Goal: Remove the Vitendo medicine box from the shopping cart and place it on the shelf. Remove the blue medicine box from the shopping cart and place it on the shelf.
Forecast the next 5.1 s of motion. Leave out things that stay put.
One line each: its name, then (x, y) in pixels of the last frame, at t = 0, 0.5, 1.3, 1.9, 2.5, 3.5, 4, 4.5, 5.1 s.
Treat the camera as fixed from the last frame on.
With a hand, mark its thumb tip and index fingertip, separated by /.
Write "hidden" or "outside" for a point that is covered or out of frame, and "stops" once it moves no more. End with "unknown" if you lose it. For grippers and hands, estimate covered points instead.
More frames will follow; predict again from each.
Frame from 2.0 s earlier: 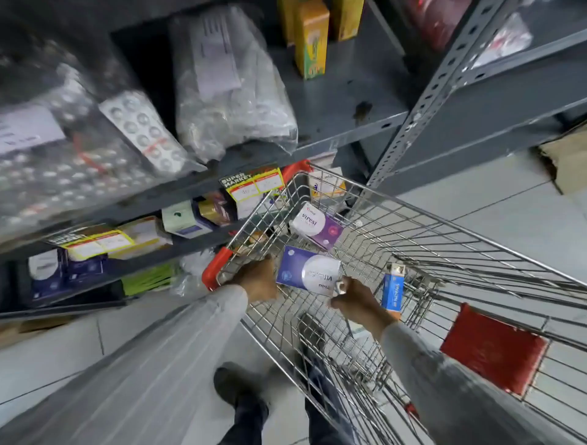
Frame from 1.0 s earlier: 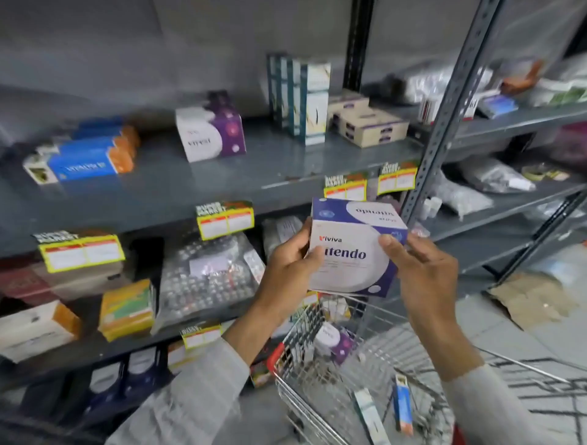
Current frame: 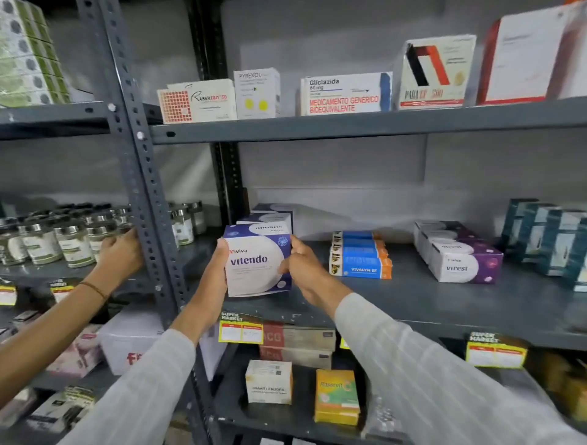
blue and orange Vivalyn box: outside outside outside outside outside outside (390, 291) (356, 284) (360, 287)
left hand: (222, 237)/(251, 242) (218, 261)/(232, 260) outside outside outside (553, 439)/(536, 396) (333, 304)/(318, 293) (331, 305)/(319, 292) (396, 339)/(397, 322)
right hand: (278, 273)/(272, 244) (301, 275)/(304, 248) outside outside outside outside (426, 299)/(412, 278) (382, 283)/(375, 271) (472, 328)/(461, 315)

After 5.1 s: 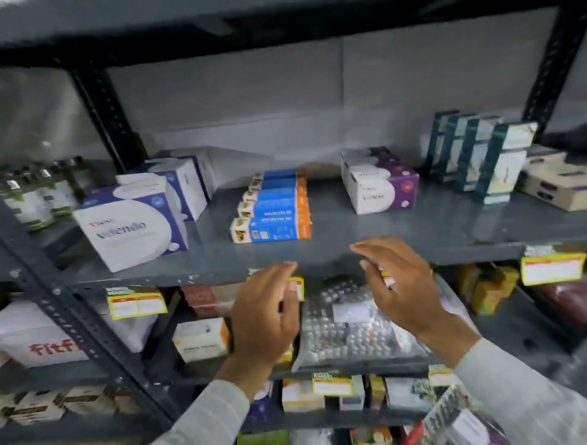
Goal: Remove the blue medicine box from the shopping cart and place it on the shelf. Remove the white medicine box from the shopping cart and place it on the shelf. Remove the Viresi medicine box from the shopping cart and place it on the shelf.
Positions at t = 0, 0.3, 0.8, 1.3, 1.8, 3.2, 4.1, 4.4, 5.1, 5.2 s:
white and teal medicine box: outside outside outside outside (581, 348) hidden hidden hidden (543, 168) (543, 168)
purple and white Viresi box: (481, 436) (481, 436) (481, 436) (481, 436) (481, 436) (481, 436) outside (539, 437) (398, 204) (394, 209)
left hand: (290, 283)/(293, 264) (444, 421)/(441, 403) outside outside (517, 309)/(514, 273) outside outside outside/(470, 410) (349, 265)/(331, 235) (351, 265)/(332, 238)
right hand: (368, 257)/(357, 245) (503, 389)/(484, 377) outside outside (585, 394)/outside outside/(535, 433) outside/(502, 439) outside/(556, 420) (414, 215)/(418, 170) (411, 219)/(410, 178)

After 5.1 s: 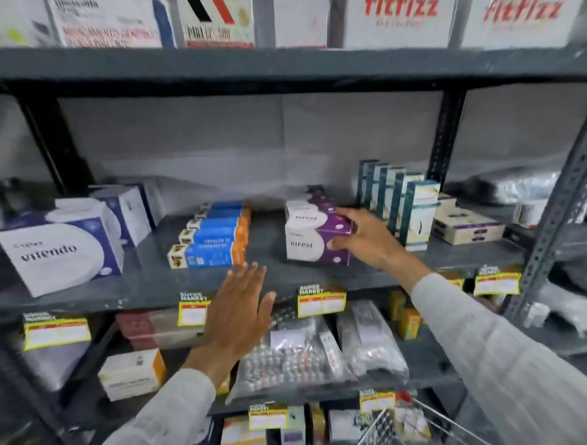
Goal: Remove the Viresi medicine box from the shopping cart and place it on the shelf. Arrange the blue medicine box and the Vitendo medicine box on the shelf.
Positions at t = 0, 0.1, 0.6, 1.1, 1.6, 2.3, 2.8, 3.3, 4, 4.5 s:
purple and white Viresi box: (317, 239) (316, 243) (318, 243) (318, 243) (318, 243) (324, 240) (320, 239) (330, 237) stops
left hand: (272, 291)/(262, 264) (274, 291)/(263, 267) (289, 275)/(276, 264) (290, 277)/(275, 265) (288, 275)/(275, 262) (289, 275)/(278, 258) (288, 275)/(277, 259) (175, 277)/(174, 268) (156, 279)/(154, 262) (154, 280)/(155, 262)
right hand: (328, 248)/(335, 212) (328, 252)/(331, 217) (410, 237)/(442, 218) (410, 239)/(429, 228) (419, 239)/(444, 217) (335, 249)/(347, 213) (333, 245)/(340, 216) (283, 237)/(276, 229) (225, 264)/(224, 245) (227, 256)/(230, 239)

